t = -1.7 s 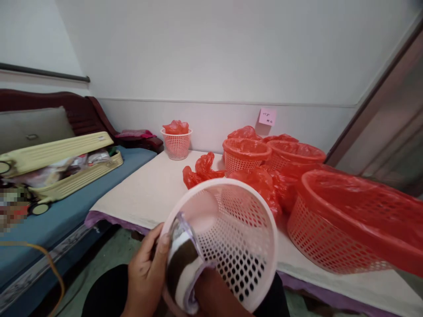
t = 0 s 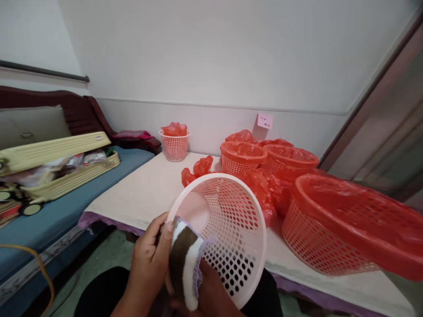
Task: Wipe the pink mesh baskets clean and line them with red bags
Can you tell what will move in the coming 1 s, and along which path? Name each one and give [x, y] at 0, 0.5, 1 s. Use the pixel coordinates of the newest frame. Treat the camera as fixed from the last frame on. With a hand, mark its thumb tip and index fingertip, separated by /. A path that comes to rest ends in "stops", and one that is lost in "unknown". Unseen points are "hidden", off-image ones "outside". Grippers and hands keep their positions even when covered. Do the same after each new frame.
pale pink mesh basket: [217, 236] [212, 250] [223, 252]
brown and white striped cloth: [186, 262] [221, 260] hidden
left hand: [173, 223]/[175, 214] [173, 226]/[179, 210] [188, 221]/[192, 209]
right hand: [171, 299]/[169, 276] [231, 259]/[233, 261] unknown

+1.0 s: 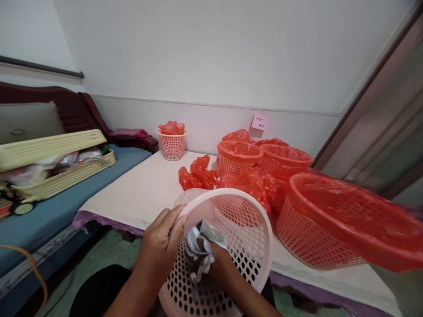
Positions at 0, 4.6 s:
pale pink mesh basket: [217, 248] [184, 230]
left hand: [183, 219]/[187, 207] [130, 228]/[131, 228]

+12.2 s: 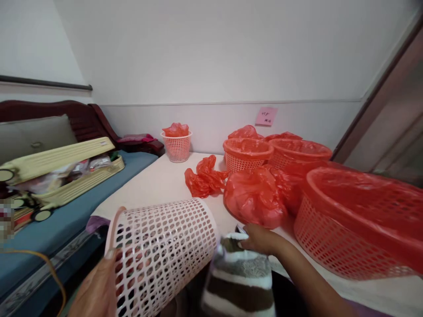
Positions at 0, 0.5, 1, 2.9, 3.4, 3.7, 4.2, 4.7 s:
pale pink mesh basket: hidden hidden hidden [192, 229] [191, 235] [191, 240] [191, 246] [192, 245]
brown and white striped cloth: [239, 277] [238, 229] [167, 252] [219, 250] [223, 223] [214, 235] [240, 229] [239, 232]
right hand: [239, 246]/[240, 244] [246, 195]/[237, 202] [154, 292]/[152, 269] [206, 275]/[213, 248] [218, 246]/[218, 227] [201, 262]/[204, 239] [229, 245]/[230, 229] [228, 251]/[232, 233]

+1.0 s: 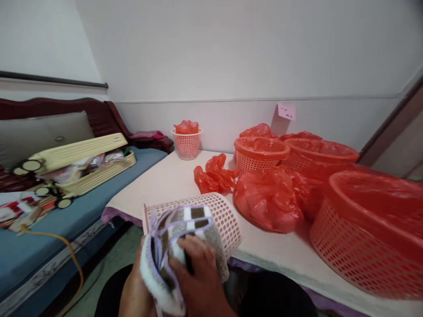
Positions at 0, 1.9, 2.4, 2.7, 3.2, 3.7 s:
pale pink mesh basket: hidden [206, 226] [204, 233] [204, 237] [203, 243] [204, 242]
brown and white striped cloth: [180, 247] [233, 249] [236, 222] [227, 234] [254, 230] [252, 233]
right hand: [168, 285]/[165, 262] [219, 274]/[227, 247] [230, 246]/[230, 226] [214, 260]/[216, 237] [242, 245]/[242, 229] [240, 251]/[245, 233]

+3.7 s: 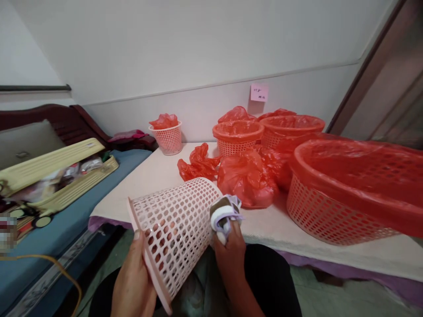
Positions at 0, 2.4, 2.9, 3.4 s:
pale pink mesh basket: [175, 233] [175, 211] [177, 216] [180, 220]
brown and white striped cloth: [225, 216] [186, 247] [212, 228] [231, 212]
left hand: [146, 228]/[158, 219] [153, 208]/[168, 200] unknown
right hand: [216, 234]/[219, 217] [176, 274]/[175, 254] [197, 253]/[201, 223] [218, 227]/[222, 212]

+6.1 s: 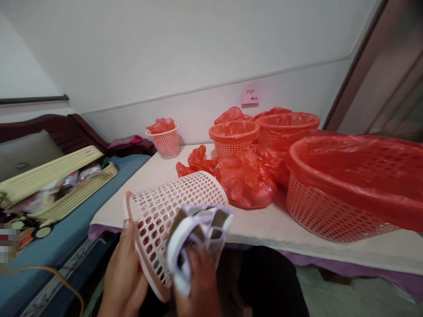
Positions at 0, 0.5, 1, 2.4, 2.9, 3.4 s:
pale pink mesh basket: [173, 220] [171, 225] [170, 230] hidden hidden [171, 208]
brown and white striped cloth: [195, 238] [194, 240] [213, 218] [197, 246] [209, 222] [176, 248]
right hand: [186, 264]/[186, 241] [178, 266]/[185, 240] [207, 239]/[206, 219] [184, 277]/[190, 244] [202, 247]/[203, 223] [171, 274]/[164, 259]

